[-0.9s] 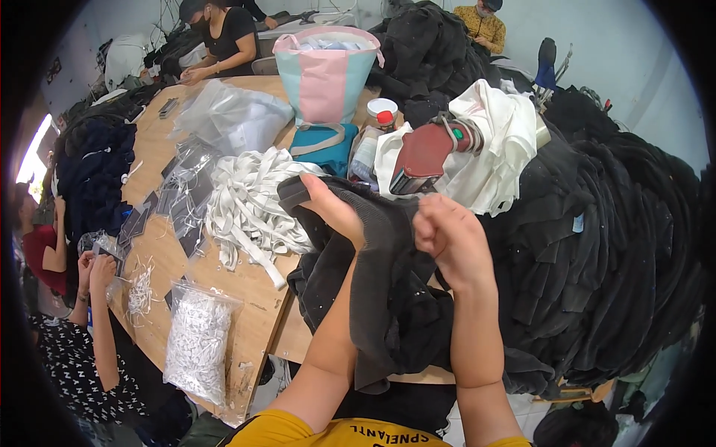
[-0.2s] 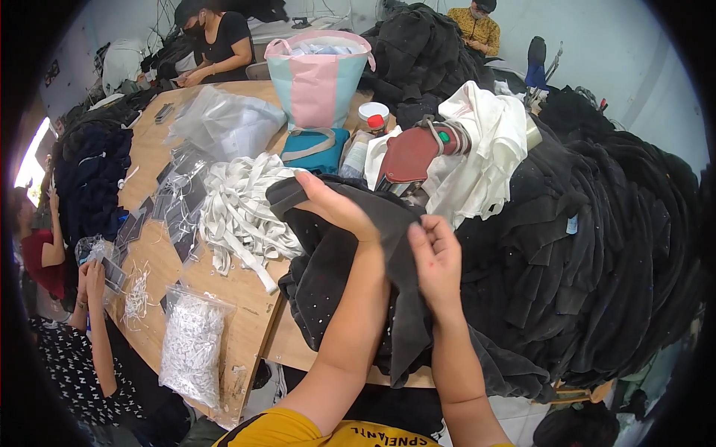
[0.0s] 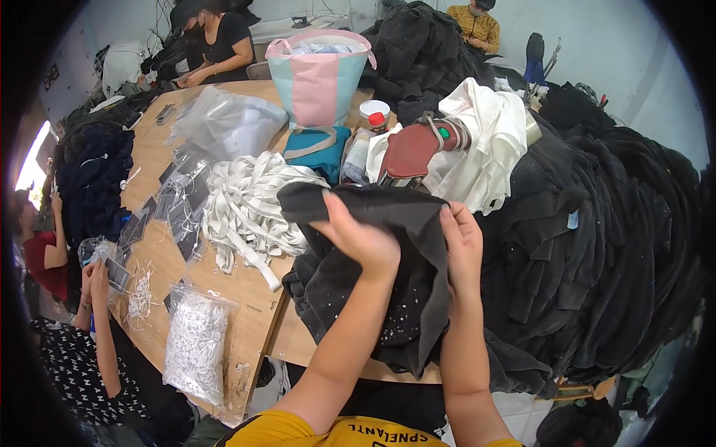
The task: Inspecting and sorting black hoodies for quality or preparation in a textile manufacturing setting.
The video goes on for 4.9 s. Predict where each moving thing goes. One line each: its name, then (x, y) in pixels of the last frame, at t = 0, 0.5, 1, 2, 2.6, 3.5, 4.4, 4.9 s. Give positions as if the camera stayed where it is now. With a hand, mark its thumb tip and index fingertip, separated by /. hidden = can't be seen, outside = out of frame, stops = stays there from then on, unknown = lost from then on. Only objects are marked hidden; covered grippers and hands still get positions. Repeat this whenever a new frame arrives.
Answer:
black speckled hoodie: (401, 279) (386, 295) (411, 342) hidden outside hidden hidden hidden
black speckled hoodie: hidden hidden hidden hidden hidden (511, 224) (454, 299) (434, 340)
left hand: (328, 196)/(304, 181) (317, 331)/(296, 288) (352, 347)/(363, 313) (333, 309)/(333, 294) (331, 309)/(332, 300) (328, 305)/(330, 298) (321, 429)/(332, 414) (373, 304)/(378, 283)
right hand: (441, 208)/(437, 211) (442, 314)/(439, 309) (414, 362)/(408, 349) (588, 241)/(603, 206) unknown

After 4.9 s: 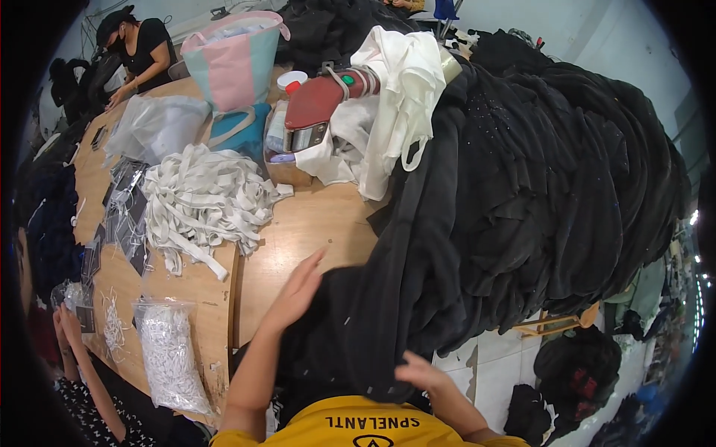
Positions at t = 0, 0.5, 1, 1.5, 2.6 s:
black speckled hoodie: (392, 296) (375, 315) (366, 318) (367, 323) (334, 309)
left hand: (319, 272)/(321, 250) (346, 280)/(353, 269) (256, 303)/(272, 293) (279, 350)/(280, 348) (287, 379)/(287, 373)
right hand: (389, 372)/(377, 351) (418, 291)/(430, 261) (514, 282)/(509, 276) (458, 301)/(463, 278) (431, 273)/(434, 259)

